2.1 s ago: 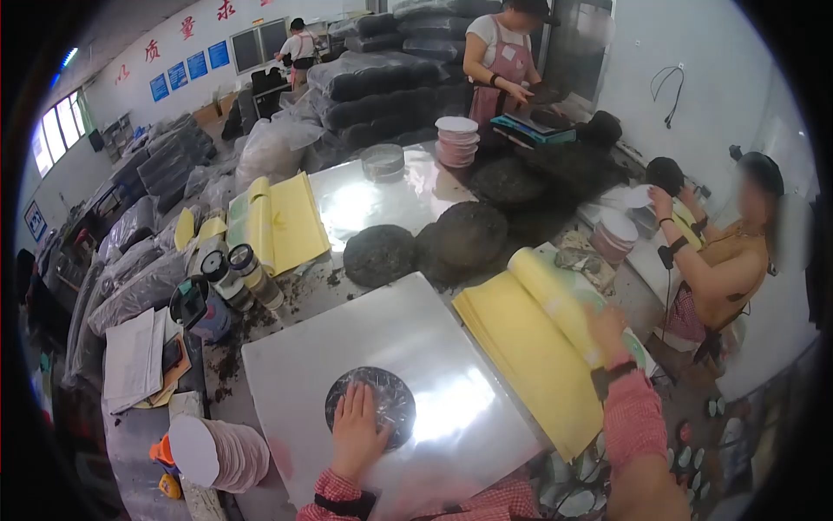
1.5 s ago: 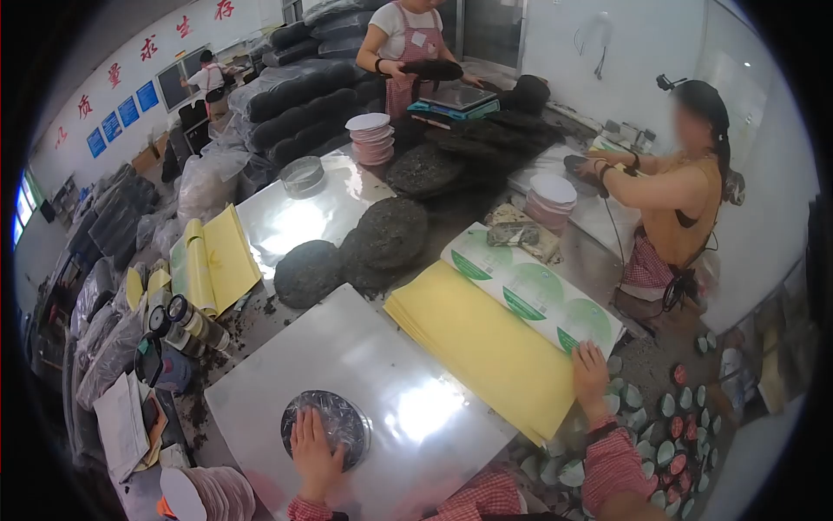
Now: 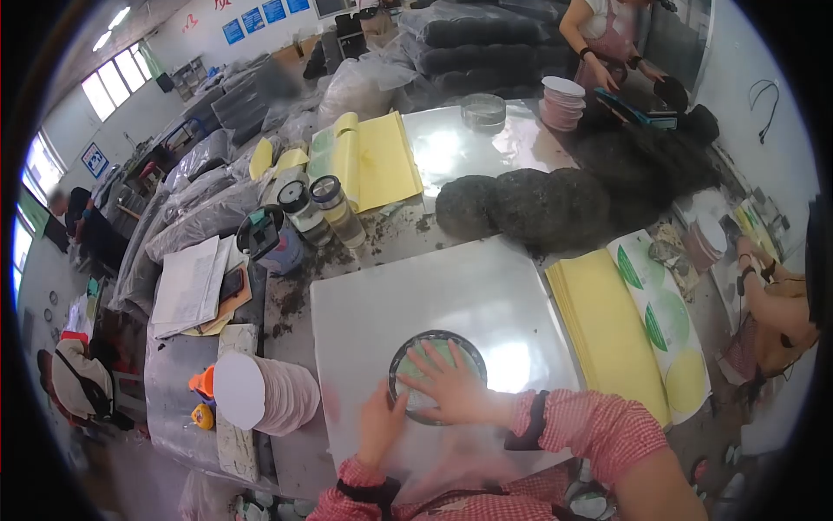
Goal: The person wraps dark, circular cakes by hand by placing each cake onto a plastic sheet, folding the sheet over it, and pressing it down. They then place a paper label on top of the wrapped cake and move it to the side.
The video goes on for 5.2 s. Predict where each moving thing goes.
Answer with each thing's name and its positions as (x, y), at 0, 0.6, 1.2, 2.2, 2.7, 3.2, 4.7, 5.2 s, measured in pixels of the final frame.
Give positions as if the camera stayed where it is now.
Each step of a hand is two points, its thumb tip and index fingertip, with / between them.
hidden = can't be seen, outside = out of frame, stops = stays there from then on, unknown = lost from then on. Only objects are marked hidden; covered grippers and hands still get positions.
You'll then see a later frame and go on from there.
metal ring mold: (437, 378) (446, 422) (401, 498) (459, 374) stops
dark round cake: (573, 206) (573, 206) (573, 206) (573, 206) (441, 364) (438, 366) (458, 376) (454, 374)
clear plastic sheet: hidden hidden (434, 388) (437, 369) (437, 369) (437, 369) (462, 367) (471, 357)
white paper disc: (239, 389) (239, 389) (239, 389) (373, 368) hidden hidden hidden hidden
left hand: (396, 397)/(386, 378) (406, 452)/(397, 437) (360, 452)/(360, 447) (384, 423)/(385, 419) (401, 384)/(375, 358) (446, 387)/(465, 345) (450, 434)/(406, 375) (459, 393)/(443, 383)
right hand: (420, 412)/(400, 374) (433, 433)/(426, 417) (448, 509)/(430, 497) (564, 224)/(555, 202) (463, 429)/(447, 382) (422, 402)/(402, 360) (564, 302)/(564, 282) (488, 402)/(508, 346)

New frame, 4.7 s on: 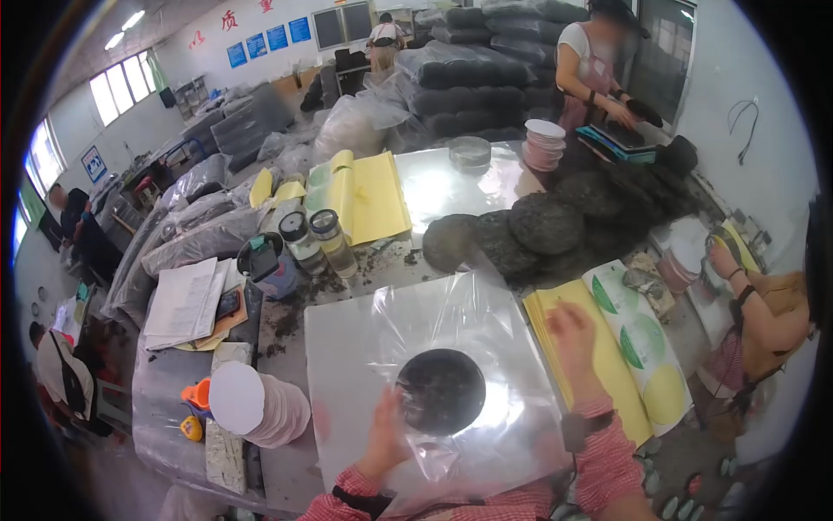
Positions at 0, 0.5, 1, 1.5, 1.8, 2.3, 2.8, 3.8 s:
round green label: (642, 343) (642, 343) (642, 343) (642, 343) (642, 343) (643, 336) (706, 344) (441, 389)
left hand: (435, 447)/(394, 390) (443, 410)/(428, 401) (466, 402)/(447, 369) (447, 396)/(442, 379) (453, 404)/(451, 369) (460, 403)/(456, 368) (463, 400)/(453, 365) (401, 400)/(392, 382)
right hand: (537, 324)/(537, 307) (470, 417)/(488, 367) (465, 398)/(457, 375) (456, 379)/(454, 375) (454, 391)/(449, 384) (630, 361)/(632, 347) (720, 356)/(711, 356) (421, 420)/(409, 384)

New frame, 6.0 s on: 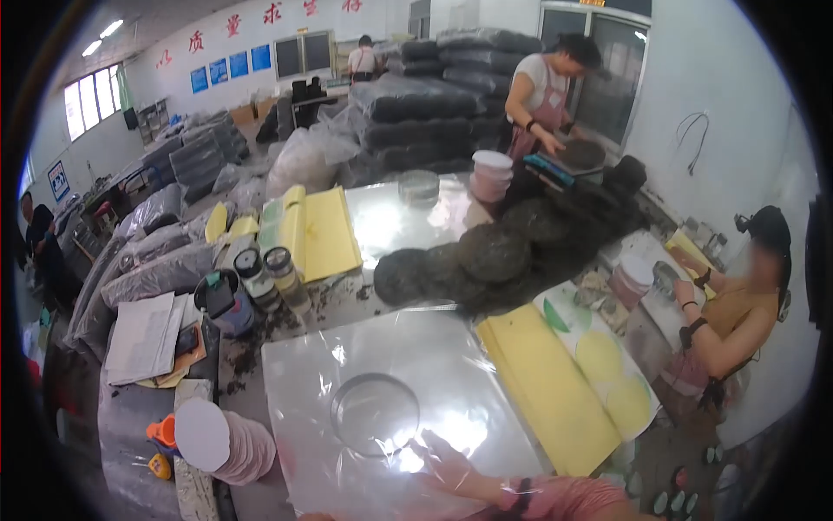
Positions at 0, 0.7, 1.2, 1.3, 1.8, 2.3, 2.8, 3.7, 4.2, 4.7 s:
dark round cake: (495, 253) (495, 253) (495, 253) (495, 253) (444, 311) (375, 409) (373, 410) (393, 405) (393, 423) (389, 422)
white paper disc: (202, 434) (199, 431) (199, 436) (198, 435) (371, 408) hidden hidden hidden hidden hidden

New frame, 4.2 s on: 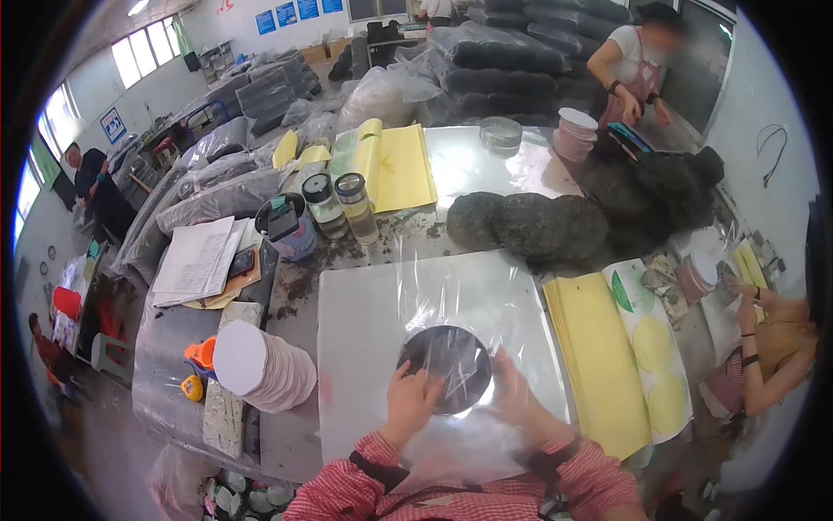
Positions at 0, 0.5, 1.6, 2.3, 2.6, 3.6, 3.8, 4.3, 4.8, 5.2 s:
metal ring mold: (445, 370) (445, 370) (445, 370) (445, 370) (445, 370) (445, 370) (445, 370) (445, 370) (445, 370) (482, 395)
clear plastic sheet: (449, 352) (454, 348) (438, 366) (444, 370) (444, 370) (445, 370) (445, 370) (439, 366) (439, 373) (433, 374)
round green label: (631, 287) (631, 287) (631, 287) (630, 285) (623, 287) (633, 287) (628, 282) (440, 368) (435, 367) (429, 373)
left hand: (447, 393)/(435, 373) (451, 376)/(443, 340) (454, 387)/(443, 352) stops
right hand: (479, 403)/(493, 346) (462, 377)/(448, 355) (452, 373)/(447, 364) (617, 307)/(620, 298) (615, 305)/(621, 296) (622, 303)/(622, 293) (642, 279)/(641, 277) (455, 412)/(462, 360) (419, 399)/(410, 355) (440, 372)/(435, 338)

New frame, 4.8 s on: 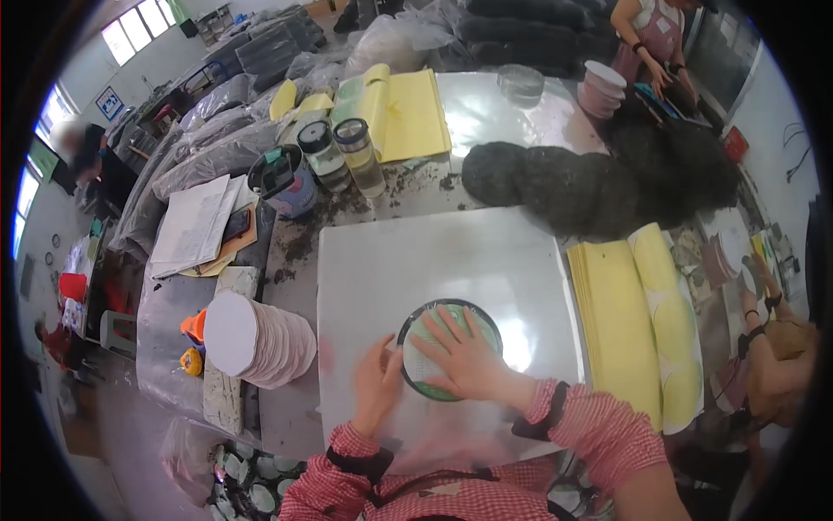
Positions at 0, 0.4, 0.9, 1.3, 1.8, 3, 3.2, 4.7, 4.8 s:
metal ring mold: (450, 349) (498, 376) (448, 401) (394, 469) (444, 332) stops
dark round cake: (603, 190) (603, 190) (603, 190) (603, 190) (603, 190) (441, 324) stops
clear plastic sheet: hidden hidden (448, 348) (456, 360) (449, 342) (449, 342) (449, 342) (453, 321) (459, 315)
left hand: (396, 351)/(386, 329) (447, 393)/(451, 357) (364, 460)/(364, 451) (353, 422)/(353, 419) (253, 367)/(234, 343) (410, 348)/(378, 312) (451, 354)/(450, 295) (450, 365)/(436, 340) (452, 362)/(435, 341)
right hand: (428, 378)/(419, 329) (452, 348)/(447, 310) (483, 419)/(490, 389) (439, 480)/(425, 452) (506, 489)/(496, 474) (428, 363)/(418, 315) (427, 357)/(415, 310) (489, 356)/(517, 305) (482, 323)/(527, 273)

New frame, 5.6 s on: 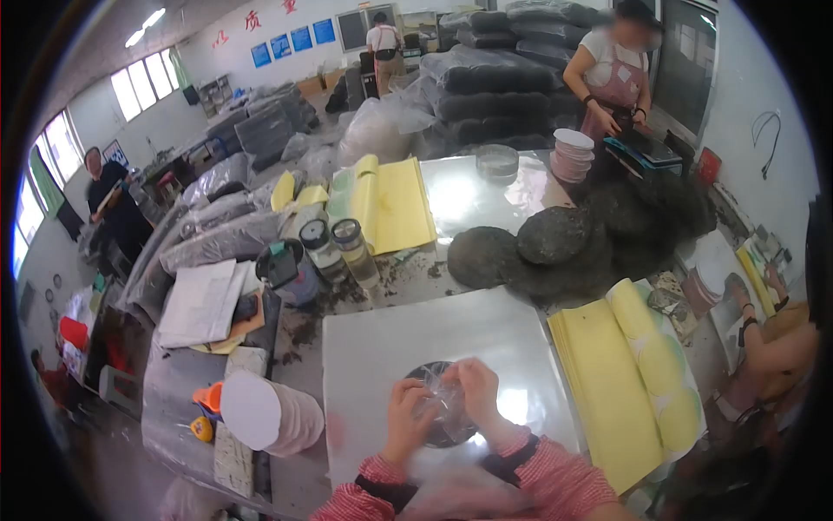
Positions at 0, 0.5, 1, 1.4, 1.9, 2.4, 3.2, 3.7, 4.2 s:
metal ring mold: (440, 404) (440, 404) (440, 404) (440, 404) (440, 404) (440, 404) (470, 435) (440, 453) (435, 413)
dark round cake: (440, 404) (434, 406) (440, 407) (444, 407) (440, 407) (433, 404) (408, 431) hidden hidden
clear plastic sheet: (442, 397) (434, 406) (439, 406) (442, 406) (439, 407) (433, 404) (408, 431) hidden hidden
round green label: hidden hidden (685, 418) (687, 414) (755, 347) (438, 397) (405, 430) hidden hidden
left hand: (434, 409)/(429, 392) (457, 415)/(440, 381) (457, 417)/(442, 383) (455, 416)/(442, 382) (460, 417)/(445, 382) (462, 416)/(454, 384) (426, 447)/(423, 430) (373, 513)/(369, 509) (379, 499)/(380, 491)
right hand: (445, 372)/(440, 362) (483, 396)/(479, 383) (577, 423)/(591, 418) (662, 443)/(668, 431) (744, 360)/(748, 355) (450, 424)/(452, 380) (435, 407)/(436, 383) (471, 489)/(467, 464) (449, 461)/(457, 431)

